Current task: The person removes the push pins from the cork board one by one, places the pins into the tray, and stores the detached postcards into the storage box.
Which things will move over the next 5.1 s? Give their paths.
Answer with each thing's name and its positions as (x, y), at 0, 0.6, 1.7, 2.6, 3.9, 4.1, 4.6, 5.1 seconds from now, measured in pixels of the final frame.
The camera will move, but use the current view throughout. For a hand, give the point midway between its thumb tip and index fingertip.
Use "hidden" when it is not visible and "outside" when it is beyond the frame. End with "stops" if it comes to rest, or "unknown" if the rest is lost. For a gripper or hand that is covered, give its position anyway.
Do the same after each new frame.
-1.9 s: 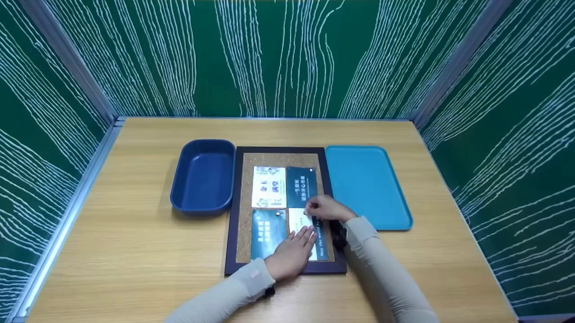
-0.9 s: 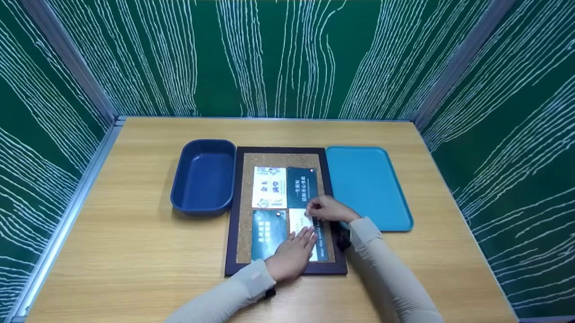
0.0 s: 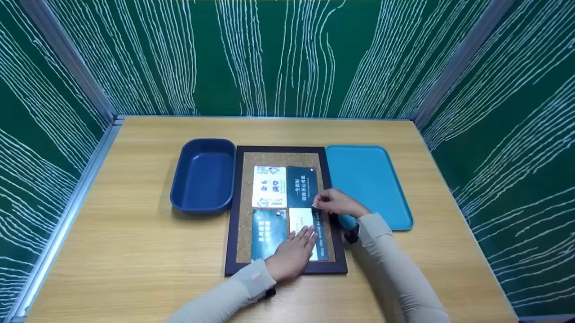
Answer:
small metal push pin: (313, 206) (326, 198) (346, 190) (358, 187) stops
right hand: (326, 204) (338, 195) (360, 188) (372, 184) (375, 186) stops

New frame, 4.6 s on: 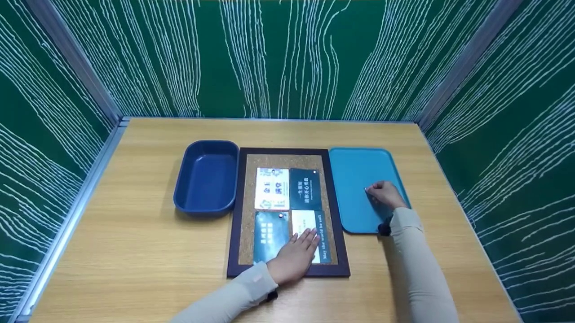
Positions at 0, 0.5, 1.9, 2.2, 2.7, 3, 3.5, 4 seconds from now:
right hand: (379, 189) (380, 189) (355, 190) (346, 197) (340, 204) stops

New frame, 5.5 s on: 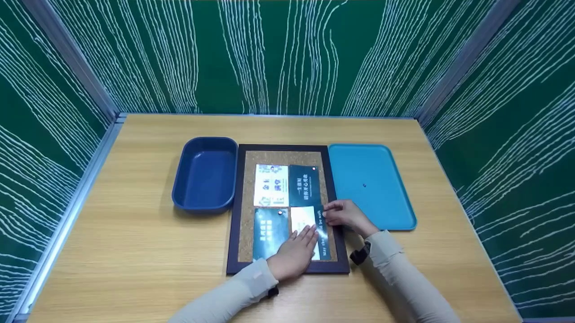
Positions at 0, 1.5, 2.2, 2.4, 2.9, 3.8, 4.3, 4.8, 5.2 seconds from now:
left hand: (328, 241) (328, 241) (293, 194) (270, 177) (212, 161) (186, 166) (189, 170) stops

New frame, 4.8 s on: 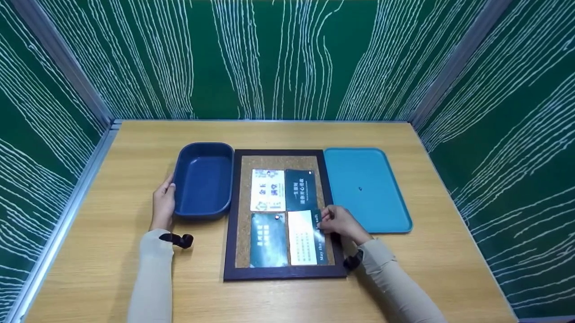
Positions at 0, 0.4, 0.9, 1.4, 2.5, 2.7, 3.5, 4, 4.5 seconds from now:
white postcard with teal stripe and English text: (308, 238) (306, 238) (307, 236) (304, 224) (273, 199) (264, 195) (238, 178) (229, 175) (215, 174)
right hand: (331, 221) (329, 220) (330, 218) (327, 206) (300, 180) (291, 177) (268, 162) (259, 160) (247, 160)

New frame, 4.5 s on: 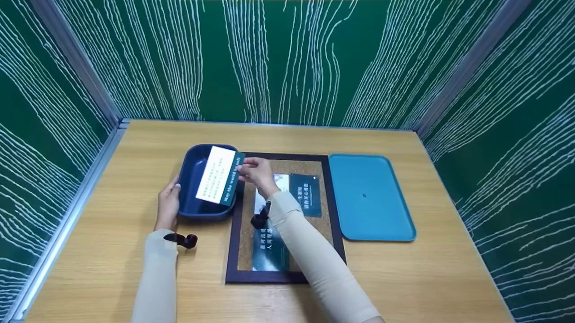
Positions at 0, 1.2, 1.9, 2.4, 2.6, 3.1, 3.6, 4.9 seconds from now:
white postcard with teal stripe and English text: (220, 176) (210, 187) (210, 189) (210, 190) (209, 190) (208, 191) stops
right hand: (252, 163) (236, 173) (235, 176) (237, 177) (237, 178) (236, 178) (237, 179) (245, 175)

